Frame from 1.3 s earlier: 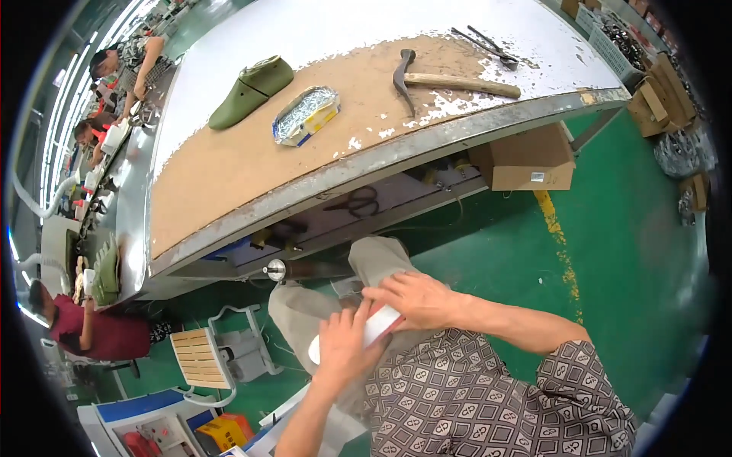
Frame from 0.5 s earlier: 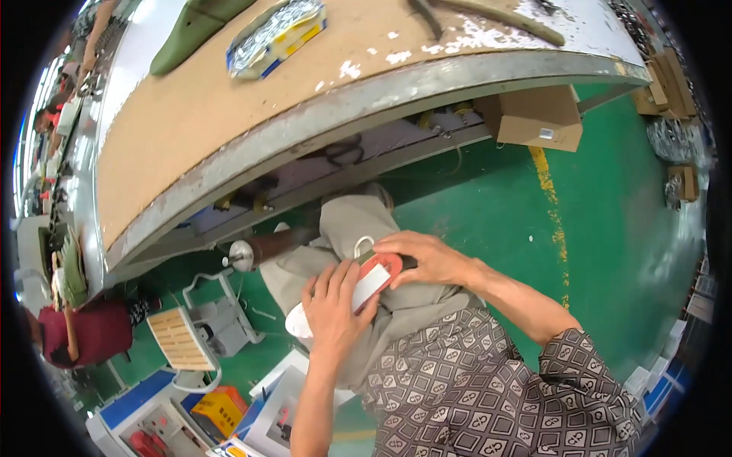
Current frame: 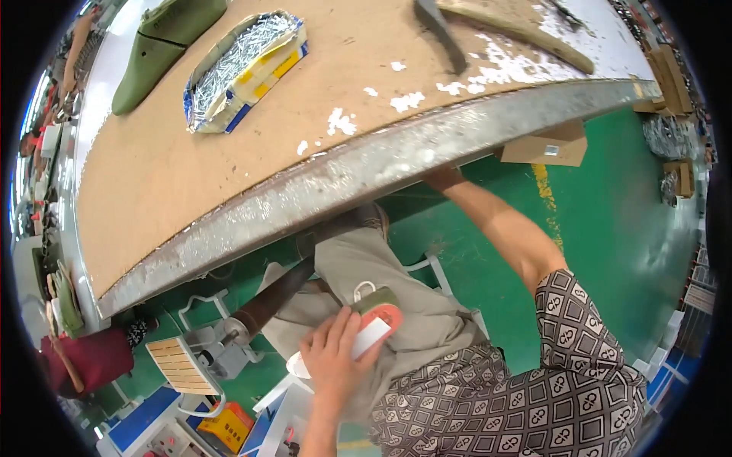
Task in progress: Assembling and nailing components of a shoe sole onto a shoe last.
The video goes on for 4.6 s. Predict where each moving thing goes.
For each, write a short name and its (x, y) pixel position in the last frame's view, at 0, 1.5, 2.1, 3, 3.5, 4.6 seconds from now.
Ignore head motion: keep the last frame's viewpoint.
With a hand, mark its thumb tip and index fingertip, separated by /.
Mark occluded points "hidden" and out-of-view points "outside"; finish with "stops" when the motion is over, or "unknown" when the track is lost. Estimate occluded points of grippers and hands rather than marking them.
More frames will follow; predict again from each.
yellow pneumatic nail gun: hidden (440, 368) (435, 362) (425, 358) (409, 375) (382, 385)
left hand: (373, 343)/(353, 315) (373, 336)/(350, 312) (374, 335)/(351, 313) (379, 334)/(357, 311) (374, 340)/(352, 315) (341, 363)/(322, 368)
right hand: (409, 155)/(404, 142) (455, 418)/(439, 337) (450, 412)/(438, 331) (437, 405)/(428, 334) (430, 415)/(415, 349) (409, 424)/(394, 355)

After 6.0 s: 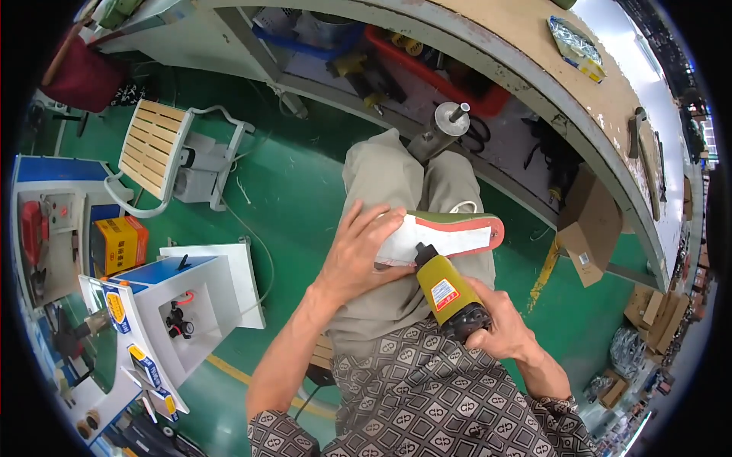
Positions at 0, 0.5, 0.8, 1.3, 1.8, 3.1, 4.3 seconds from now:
green shoe last with white and red insole: (435, 236) (435, 238) (440, 231) (452, 232) (427, 214) (426, 215) outside
wooden-handled hammer: (645, 154) (645, 154) (645, 154) (645, 154) (643, 140) (562, 243) (642, 160)
left hand: (407, 267)/(400, 218) (405, 267)/(400, 218) (409, 265)/(410, 212) (453, 247)/(456, 203) (409, 259)/(375, 166) (457, 222)/(441, 202) outside
right hand: (460, 350)/(452, 279) (458, 358)/(457, 288) (432, 351)/(446, 294) (627, 190)/(636, 178) (637, 191)/(642, 161) (544, 258)/(544, 262) (643, 198)/(651, 182)

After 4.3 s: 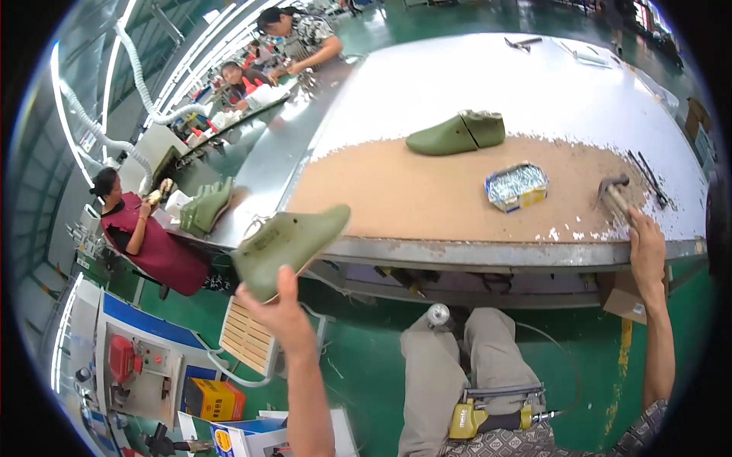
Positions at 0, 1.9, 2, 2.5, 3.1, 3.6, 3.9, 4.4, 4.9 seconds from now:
green shoe last with white and red insole: (286, 246) (331, 163) (331, 163) (325, 192) (344, 193) (344, 193) (343, 193) (329, 214) (321, 240)
green shoe last: (457, 134) (448, 148) (455, 153) (445, 151) stops
wooden-handled hammer: (619, 201) (604, 200) (612, 204) (610, 202) (371, 213) (393, 199) (514, 234) (519, 274) (485, 296)
left hand: (283, 268)/(255, 268) (468, 124)/(452, 126) (429, 116)/(419, 120) (330, 184)/(307, 181) (353, 180)/(345, 182) (352, 179)/(344, 180) (353, 181)/(339, 177) (315, 202)/(348, 188) (308, 227)/(323, 206)
right hand: (636, 231)/(636, 210) (628, 232)/(626, 213) (630, 236)/(629, 218) (629, 234)/(621, 214) (396, 238)/(377, 209) (416, 236)/(406, 206) (522, 269)/(519, 239) (529, 312)/(529, 277) (498, 340)/(503, 300)

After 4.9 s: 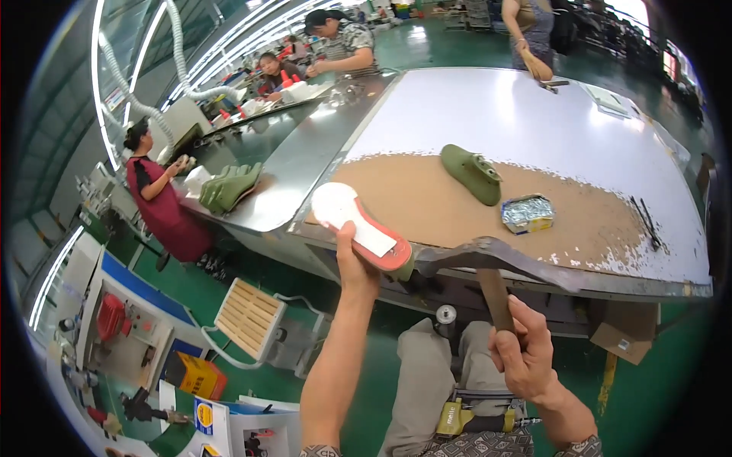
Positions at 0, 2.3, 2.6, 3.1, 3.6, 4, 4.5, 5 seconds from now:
green shoe last with white and red insole: (364, 231) (358, 188) (341, 208) (347, 208) (357, 204) (377, 205) stops
wooden-handled hammer: (495, 295) (599, 236) (601, 236) (610, 233) (607, 231) (442, 241) (440, 213) (508, 249)
left hand: (345, 221)/(358, 205) (369, 193)/(348, 179) (346, 203)/(325, 192) (355, 201)/(344, 208) (358, 198)/(353, 202) (387, 197)/(368, 186) (380, 198)/(365, 186) (389, 201)/(369, 186)
right hand: (500, 336)/(510, 298) (608, 268)/(605, 252) (612, 268)/(608, 253) (618, 261)/(616, 247) (621, 259)/(617, 243) (461, 273)/(449, 242) (443, 242)/(446, 222) (511, 285)/(515, 253)

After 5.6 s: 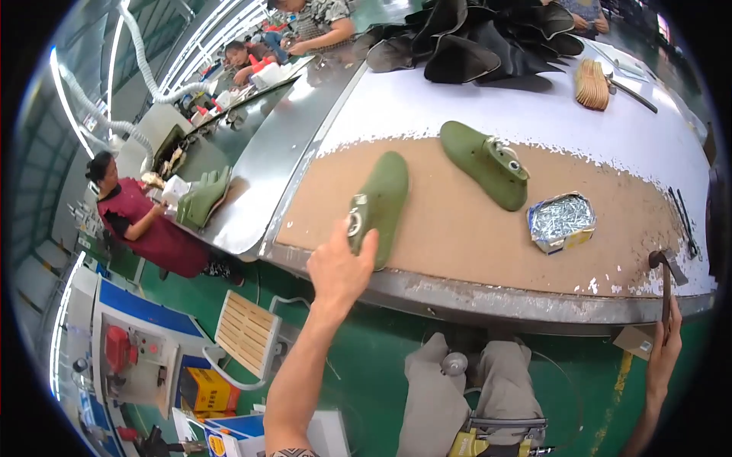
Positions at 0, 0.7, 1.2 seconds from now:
green shoe last with white and red insole: (380, 208) (272, 112) (272, 112)
wooden-handled hammer: (667, 286) (649, 249) (639, 247)
left hand: (371, 234)/(349, 224) (363, 220)/(349, 204) (340, 221)/(331, 206)
right hand: (662, 325)/(669, 297) (661, 278)/(663, 261) (651, 279)/(655, 261)

